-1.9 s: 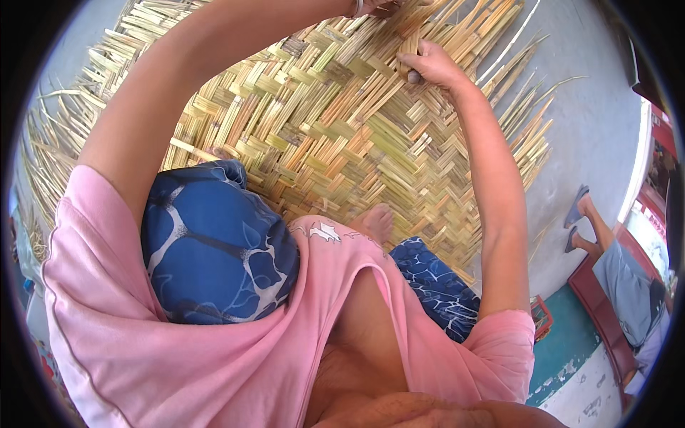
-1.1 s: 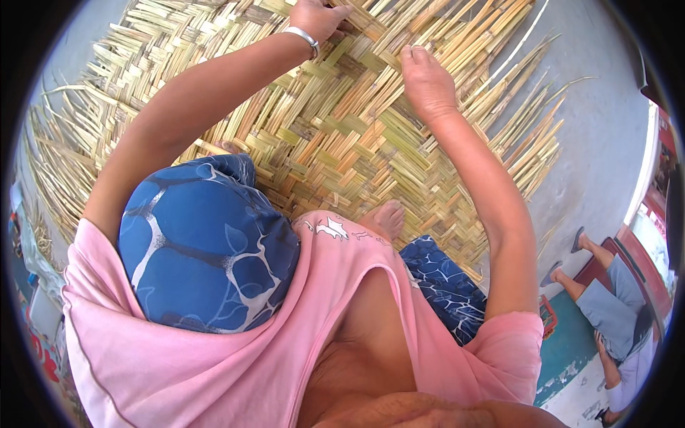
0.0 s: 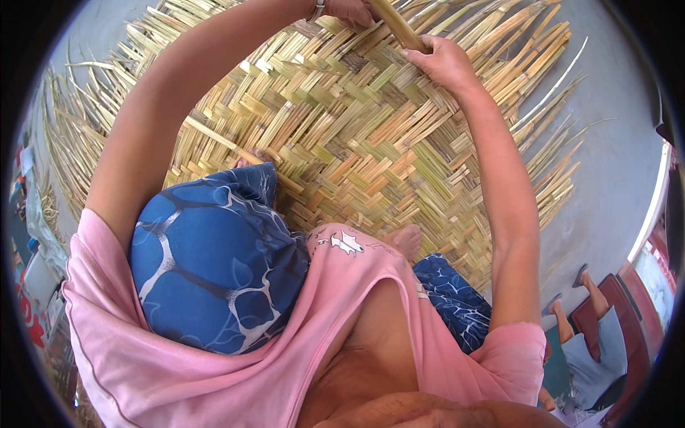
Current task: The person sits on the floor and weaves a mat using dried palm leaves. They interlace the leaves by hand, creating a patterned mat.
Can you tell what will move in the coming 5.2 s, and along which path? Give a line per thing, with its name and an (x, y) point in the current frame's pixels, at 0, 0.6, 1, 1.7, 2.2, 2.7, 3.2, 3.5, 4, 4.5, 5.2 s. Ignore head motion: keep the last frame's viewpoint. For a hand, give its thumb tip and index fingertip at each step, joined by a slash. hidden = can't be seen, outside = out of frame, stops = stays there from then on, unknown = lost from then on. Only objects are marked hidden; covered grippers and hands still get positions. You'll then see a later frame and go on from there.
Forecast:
flat dried palm leaf strip: (393, 20) (391, 24) (383, 21) (407, 23) (423, 27) (422, 28) (435, 25) (409, 14) (474, 20) (436, 27) (366, 12)
left hand: (370, 25)/(377, 24) (359, 33)/(360, 32) (370, 33)/(365, 32) (394, 6)/outside (410, 7)/(412, 8) (428, 7)/(426, 7) (442, 14)/(431, 14) (451, 6)/(441, 14) outside/(473, 17) outside outside
right hand: (401, 52)/(413, 41) (402, 57)/(414, 46) (402, 58)/(415, 48) (416, 51)/(423, 51) (421, 50)/(427, 48) (415, 43)/(423, 49) (422, 46)/(427, 54) (413, 46)/(426, 49) (442, 35)/(445, 55) (418, 37)/(421, 37) (426, 58)/(424, 39)

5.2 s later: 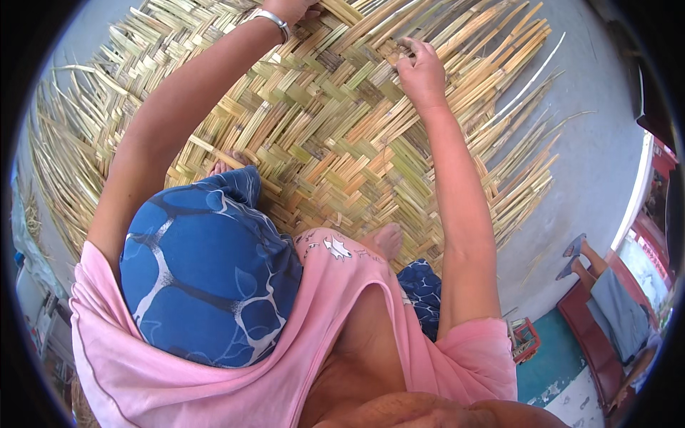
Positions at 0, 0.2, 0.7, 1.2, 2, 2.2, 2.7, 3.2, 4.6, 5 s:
flat dried palm leaf strip: (342, 12) (346, 17) (345, 23) (333, 9) outside outside (372, 1) (374, 7) (357, 8) (353, 14)
left hand: outside outside (314, 3)/outside outside outside outside outside outside outside outside
right hand: (401, 56)/(399, 38) (391, 68)/(384, 53) (392, 68)/(386, 56) (330, 22)/(349, 10) (350, 10)/(362, 13) (350, 9)/(363, 12) (354, 10)/(365, 14) (359, 9)/(369, 14) (349, 10)/(352, 14) (353, 17)/(360, 11)

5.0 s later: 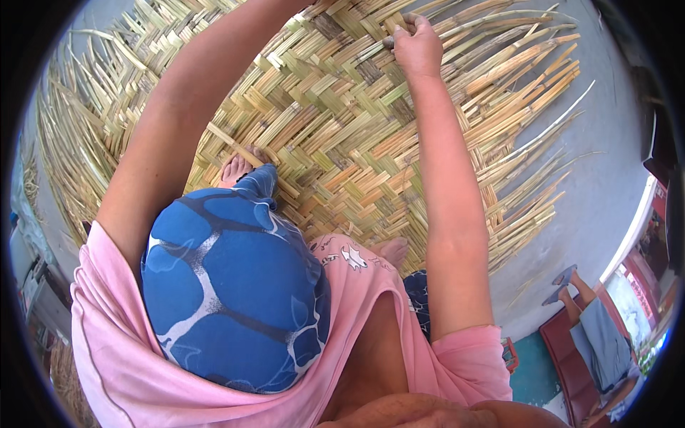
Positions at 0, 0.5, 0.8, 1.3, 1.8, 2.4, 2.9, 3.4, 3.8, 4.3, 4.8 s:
flat dried palm leaf strip: (394, 21) (370, 24) (351, 22) hidden hidden hidden hidden hidden hidden hidden hidden
long tapered dried palm leaf strip: (215, 131) (215, 131) (215, 131) (215, 131) (215, 131) (156, 117) (240, 194) (515, 280) (536, 305) (484, 263) (484, 267)
left hand: outside outside (336, 2)/(322, 3) (347, 62)/(356, 39) (350, 63)/(364, 42) (228, 143)/(237, 124) (344, 162)/(368, 163) (482, 162)/(459, 132) (487, 217)/(481, 200) (385, 177)/(382, 157) (376, 185)/(374, 166)
right hand: (395, 25)/(402, 19) (386, 45)/(382, 40) (368, 73)/(370, 49) (357, 76)/(369, 51) (386, 105)/(389, 77) (410, 229)/(410, 209) (389, 214)/(402, 181) (442, 224)/(426, 199) (485, 224)/(486, 188) (472, 184)/(459, 179) (467, 185)/(452, 179)

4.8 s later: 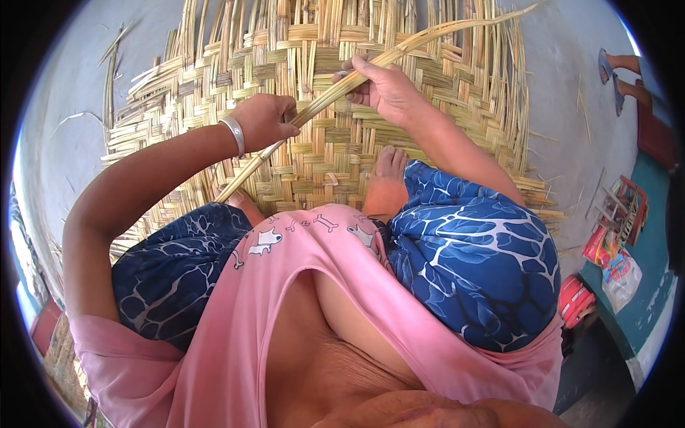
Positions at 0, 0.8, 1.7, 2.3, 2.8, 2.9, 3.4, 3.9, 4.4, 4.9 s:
long tapered dried palm leaf strip: (366, 72) (357, 82) (362, 57) (360, 54) (346, 22) (356, 9) outside (412, 6) (407, 16) (405, 12)
left hand: (294, 132)/(285, 122) (300, 131)/(292, 118) (300, 116)/(289, 110) (248, 85)/(246, 84) (206, 20)/(203, 21) outside outside (278, 0)/(265, 6) (273, 8)/(263, 9) (282, 7)/(271, 2)
right hand: (358, 57)/(345, 67) (369, 54)/(358, 70) (378, 50)/(370, 48) (382, 54)/(384, 65) (398, 43)/(396, 32) (402, 34)/(402, 23) (423, 31)/(415, 34) (418, 37)/(412, 40) (413, 44)/(406, 46) (412, 43)/(405, 46)

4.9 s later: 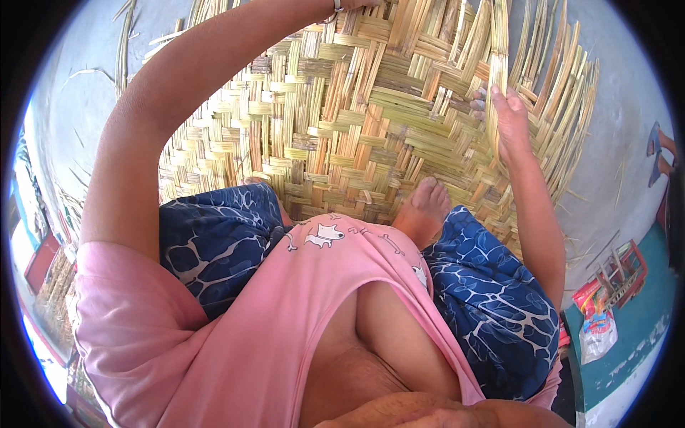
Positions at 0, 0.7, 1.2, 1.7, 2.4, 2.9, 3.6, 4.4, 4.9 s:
long tapered dried palm leaf strip: (499, 59) (496, 62) (495, 61) (494, 63) (475, 17) (425, 8) outside (326, 6) outside
left hand: (375, 7)/outside (374, 4)/(366, 4) outside outside outside outside outside (275, 7)/outside (267, 1)/outside
right hand: (493, 85)/(484, 84) (490, 88)/(480, 86) (489, 87)/(478, 85) (487, 87)/(477, 85) (466, 32)/(458, 20) (424, 17)/(425, 1) (426, 21)/(432, 19) (445, 32)/(450, 29) (318, 10)/outside

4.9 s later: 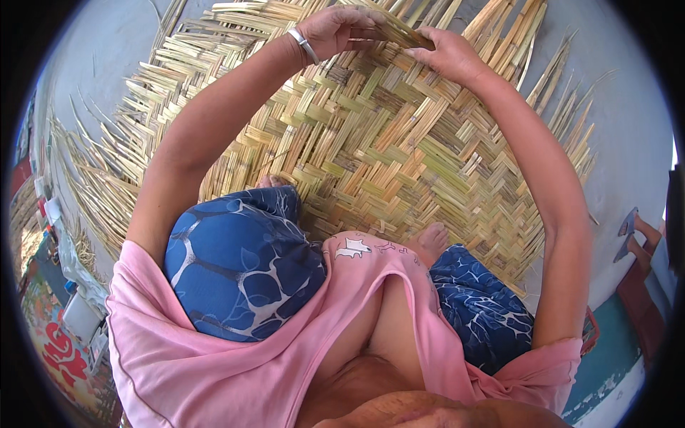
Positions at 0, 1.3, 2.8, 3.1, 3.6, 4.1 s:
long tapered dried palm leaf strip: (407, 34) (438, 33) (461, 25) (466, 36) (431, 27) (428, 35)
left hand: (372, 22)/(384, 20) (403, 18)/(392, 14) (420, 15)/(416, 13) (424, 18)/(414, 14) (429, 16)/(422, 10) outside
right hand: (409, 50)/(415, 31) (428, 41)/(434, 39) (442, 38)/(440, 36) (443, 42)/(445, 45) (421, 40)/(430, 43) (424, 43)/(424, 36)

